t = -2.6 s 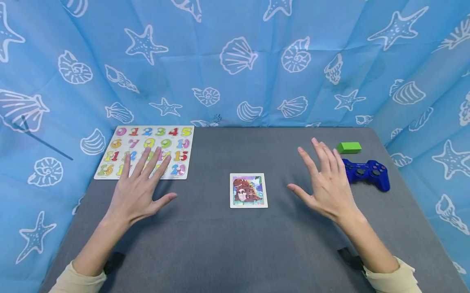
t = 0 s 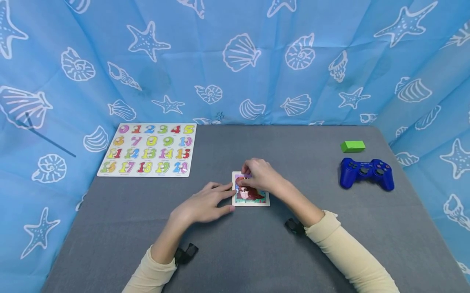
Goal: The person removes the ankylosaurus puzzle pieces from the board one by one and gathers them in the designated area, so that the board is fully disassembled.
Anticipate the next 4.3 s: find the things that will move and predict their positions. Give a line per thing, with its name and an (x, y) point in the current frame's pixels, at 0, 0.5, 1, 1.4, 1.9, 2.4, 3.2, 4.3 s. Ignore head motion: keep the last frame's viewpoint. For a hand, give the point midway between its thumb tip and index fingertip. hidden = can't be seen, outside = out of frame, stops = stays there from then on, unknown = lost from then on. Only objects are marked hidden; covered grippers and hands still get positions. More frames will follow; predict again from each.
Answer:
pink and red corner puzzle piece: (240, 179) (240, 179) (240, 178) (240, 179) (241, 179) (241, 179) (240, 178) (266, 171)
right hand: (245, 180) (245, 182) (244, 179) (244, 179) (245, 180) (245, 180) (243, 179) (271, 171)

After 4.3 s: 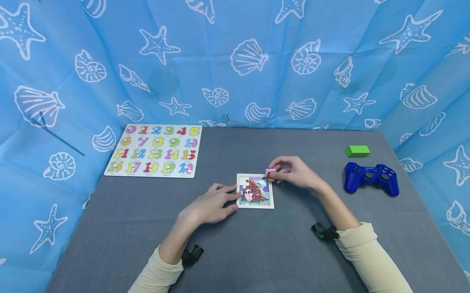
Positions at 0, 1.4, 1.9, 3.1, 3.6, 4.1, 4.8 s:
pink and red corner puzzle piece: (271, 173) (282, 173) hidden hidden hidden hidden hidden
right hand: (275, 173) (287, 172) (280, 173) (253, 182) stops

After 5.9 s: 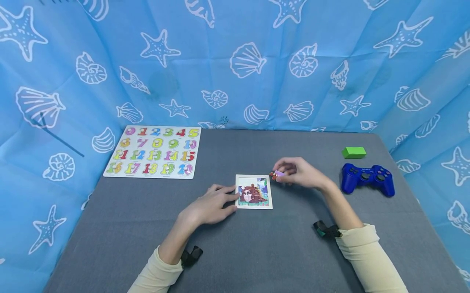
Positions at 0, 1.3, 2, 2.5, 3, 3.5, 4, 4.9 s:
purple and red edge puzzle piece: (277, 174) (292, 173) hidden hidden hidden (294, 173) stops
right hand: (280, 176) (294, 172) (292, 173) (280, 177) (270, 180) (264, 184) stops

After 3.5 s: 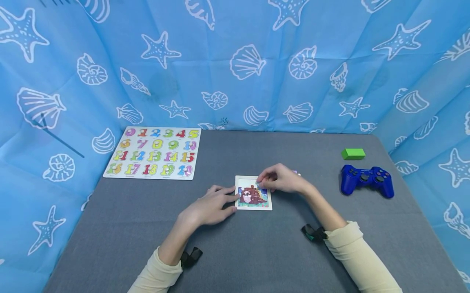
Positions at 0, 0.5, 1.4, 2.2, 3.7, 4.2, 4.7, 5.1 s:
blue and white corner puzzle piece: (261, 184) (262, 184) (260, 181) (264, 183) (303, 173) stops
right hand: (264, 185) (263, 187) (262, 184) (268, 183) (307, 173) stops

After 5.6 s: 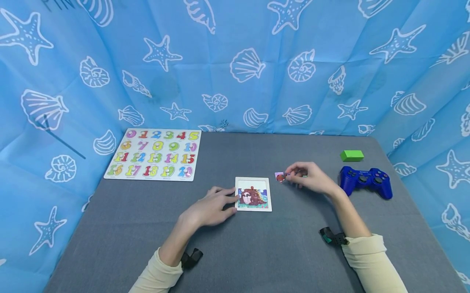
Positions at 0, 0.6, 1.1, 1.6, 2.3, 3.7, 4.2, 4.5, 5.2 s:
dinosaur face puzzle piece: (244, 195) (244, 195) (244, 195) (244, 195) (245, 192) (258, 186) (276, 185) (279, 185) (281, 186)
right hand: (292, 177) (272, 181) (253, 187) (247, 189) (247, 192) (261, 187) (279, 184) (284, 184) (286, 185)

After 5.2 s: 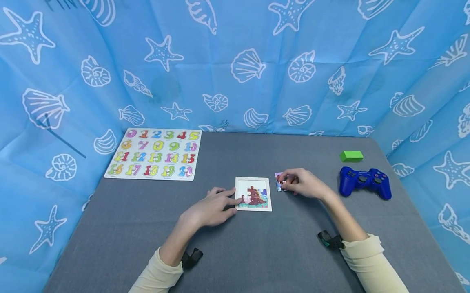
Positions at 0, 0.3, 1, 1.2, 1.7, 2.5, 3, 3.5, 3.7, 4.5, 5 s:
right hand: (286, 185) (287, 186) (293, 176) (294, 175) (285, 176) (261, 185) (257, 192) stops

